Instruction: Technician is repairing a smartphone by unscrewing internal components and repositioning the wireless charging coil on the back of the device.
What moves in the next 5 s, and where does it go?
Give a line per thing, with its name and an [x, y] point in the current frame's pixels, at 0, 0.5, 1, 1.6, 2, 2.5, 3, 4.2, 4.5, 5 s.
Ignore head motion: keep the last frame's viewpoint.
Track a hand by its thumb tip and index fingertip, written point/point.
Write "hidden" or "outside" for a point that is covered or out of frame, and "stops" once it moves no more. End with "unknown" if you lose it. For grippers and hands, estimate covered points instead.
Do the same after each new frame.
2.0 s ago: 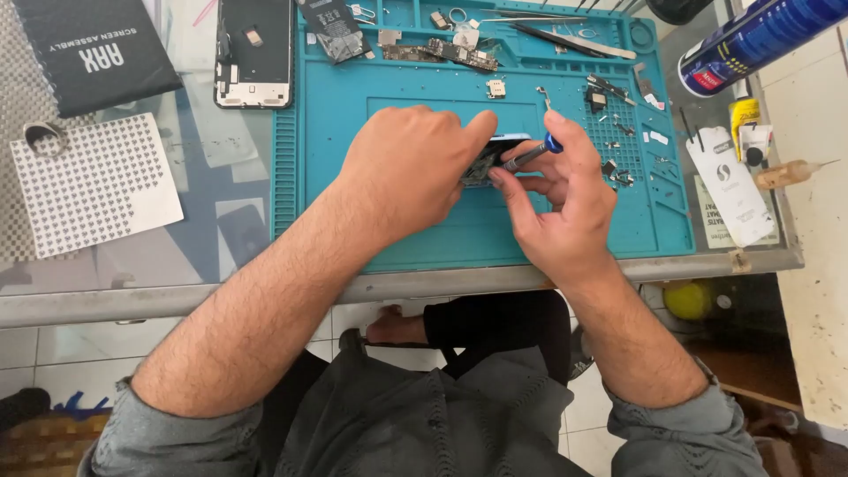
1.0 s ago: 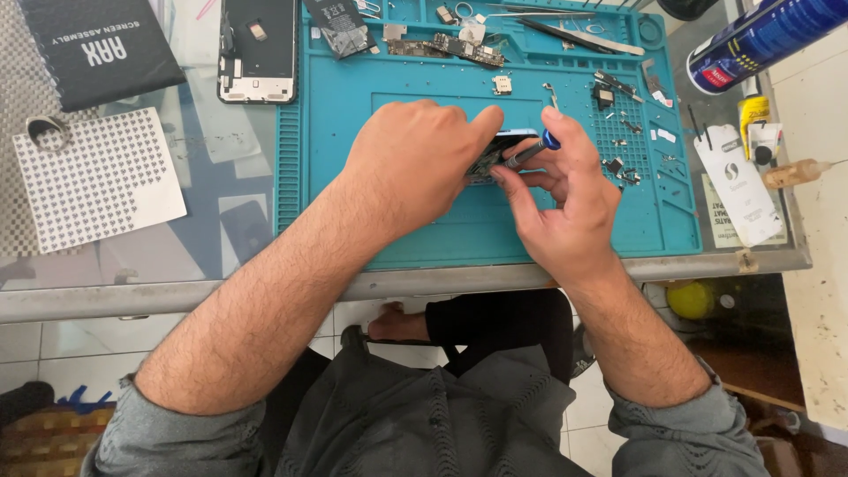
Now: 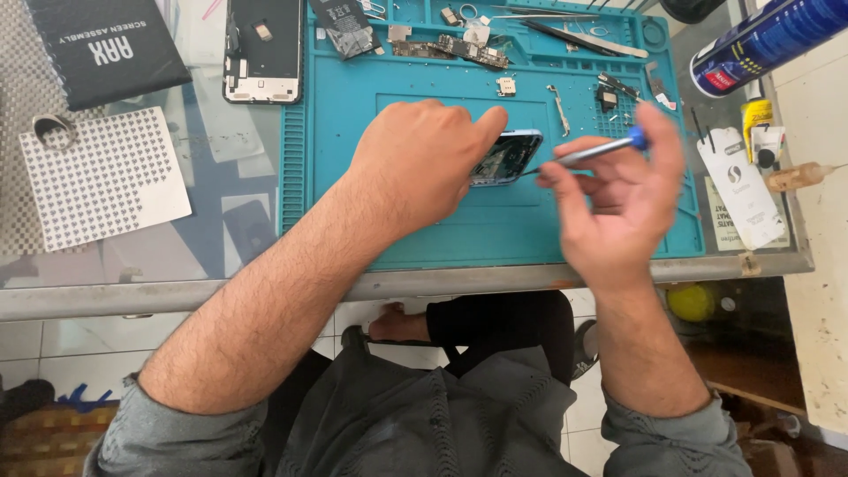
blue-capped precision screwdriver: [588, 154] [600, 151] [597, 150] [598, 150] [600, 149] [613, 147] [545, 151] [535, 154] stops
right hand: [554, 162]/[642, 110] [573, 162]/[645, 111] [566, 161]/[639, 109] [569, 161]/[643, 108] [573, 160]/[643, 108] [580, 153]/[671, 106] [515, 166]/[578, 107] [507, 169]/[566, 112] stops

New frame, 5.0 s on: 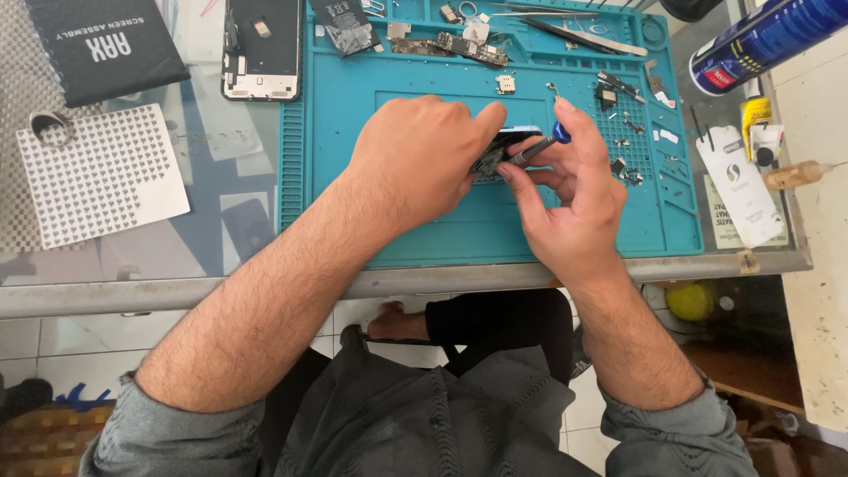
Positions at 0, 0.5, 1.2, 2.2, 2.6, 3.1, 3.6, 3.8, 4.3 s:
blue-capped precision screwdriver: [533, 151] [599, 152] [610, 153] [602, 153] [599, 157] [537, 148] [536, 148] [534, 148] [529, 148]
right hand: [505, 168]/[562, 109] [567, 157]/[662, 111] [580, 158]/[666, 116] [572, 160]/[650, 114] [567, 165]/[661, 117] [508, 167]/[567, 106] [506, 166]/[564, 105] [506, 165]/[561, 107] [505, 167]/[554, 107]

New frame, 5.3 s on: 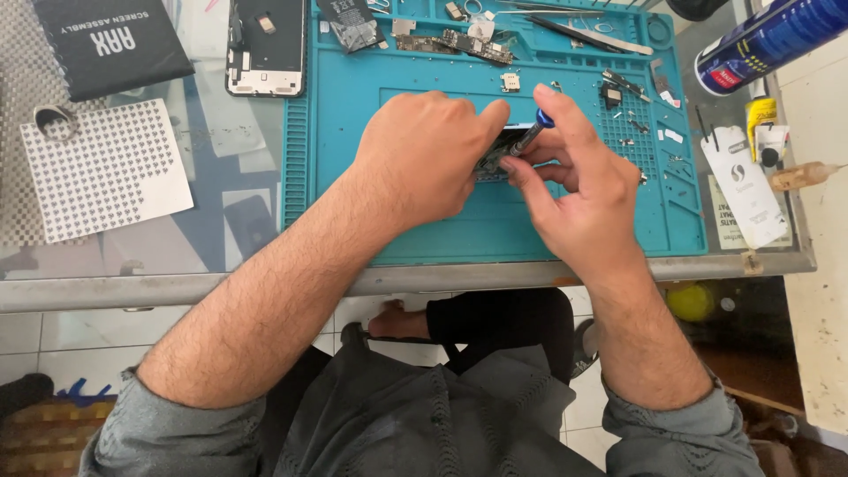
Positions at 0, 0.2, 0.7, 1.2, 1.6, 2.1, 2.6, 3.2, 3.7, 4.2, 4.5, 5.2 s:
blue-capped precision screwdriver: [527, 138] [528, 138] [534, 137] [540, 140] [544, 133] [549, 133] [549, 131] [541, 135] [625, 147] [614, 135] stops
left hand: [455, 157]/[468, 139] [455, 156]/[468, 142] [452, 159]/[469, 140] [459, 163]/[472, 137] [457, 161]/[470, 135] [459, 159]/[469, 136] [462, 170]/[484, 121] [461, 171]/[483, 122] [460, 162]/[465, 139] stops
right hand: [507, 161]/[540, 99] [508, 155]/[543, 99] [528, 146]/[544, 100] [518, 145]/[544, 107] [529, 139]/[550, 94] [524, 141]/[551, 102] [528, 141]/[552, 98] [520, 141]/[549, 100] [626, 139]/[670, 108] [580, 155]/[659, 91] [578, 153]/[651, 92] [580, 152]/[664, 90]

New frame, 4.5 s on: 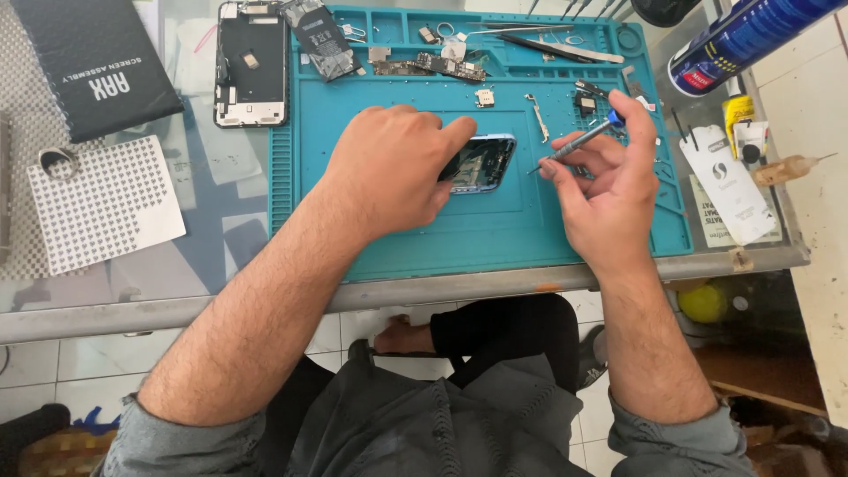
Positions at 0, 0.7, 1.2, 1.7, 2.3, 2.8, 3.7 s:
left hand: [439, 182]/[442, 148] [439, 180]/[440, 150] [440, 182]/[441, 150] [438, 179]/[440, 150] [438, 179]/[441, 149] [438, 181]/[439, 150] [456, 197]/[455, 121]
right hand: [550, 163]/[611, 101] [553, 162]/[622, 99] [550, 165]/[616, 103] [554, 161]/[627, 100] [557, 154]/[637, 97] stops

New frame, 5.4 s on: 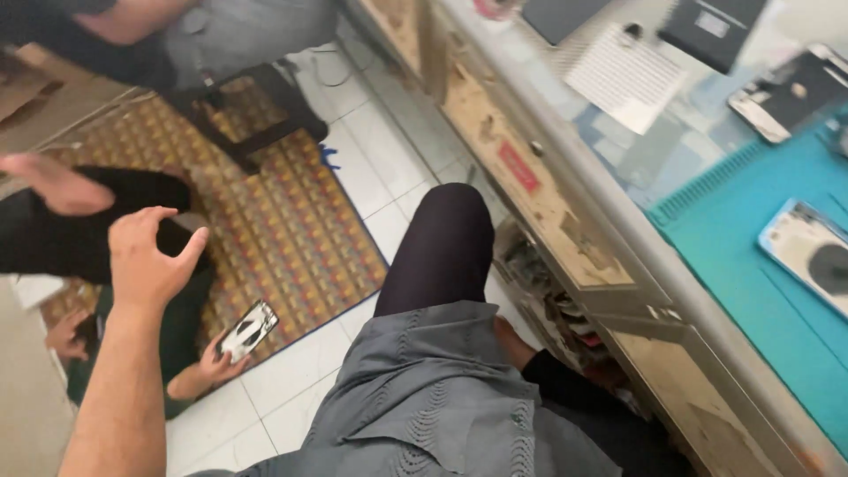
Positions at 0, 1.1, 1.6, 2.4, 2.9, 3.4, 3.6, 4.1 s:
black phone housing: [248, 331] [197, 284] [228, 237] [653, 238] [687, 195] [694, 167] [698, 166] [715, 154]
left hand: [204, 231]/[179, 215] [211, 302]/[185, 274] [243, 256]/[216, 235] [625, 285]/[721, 199] [667, 243]/[739, 174] [688, 214]/[736, 148] [692, 213]/[750, 140] [745, 144]/outside

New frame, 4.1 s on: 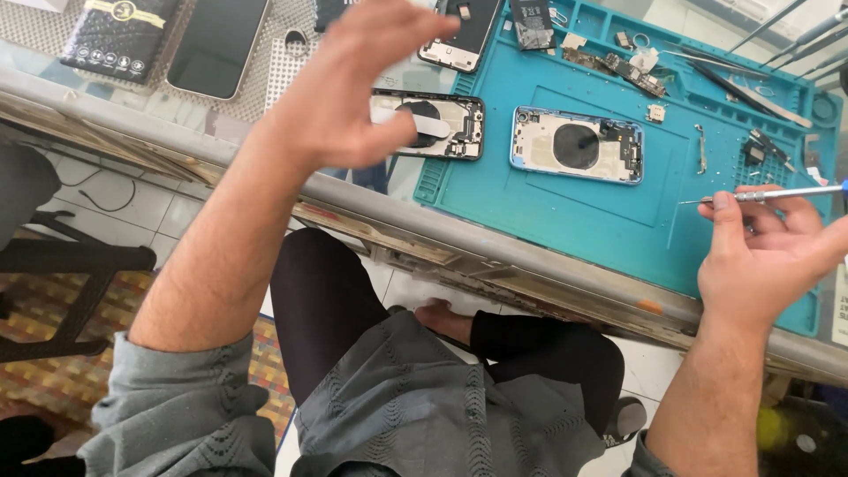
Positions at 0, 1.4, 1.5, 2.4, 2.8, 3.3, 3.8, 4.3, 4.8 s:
light blue phone housing: [576, 144] [592, 144] [592, 146] [596, 153] stops
blue-capped precision screwdriver: [771, 195] [735, 155] [724, 149] [680, 153] [674, 152] [669, 149] [662, 146] [677, 136] [680, 133]
left hand: [404, 120]/[452, 27] [542, 177]/[595, 103] [543, 179]/[596, 105] [545, 178]/[604, 117] stops
right hand: [733, 189]/[844, 181] [679, 165]/[810, 119] [667, 161]/[791, 111] [633, 166]/[731, 119] [629, 167]/[720, 119] [623, 165]/[713, 111] [638, 168]/[703, 108] [667, 144]/[692, 107] [658, 134]/[692, 101]

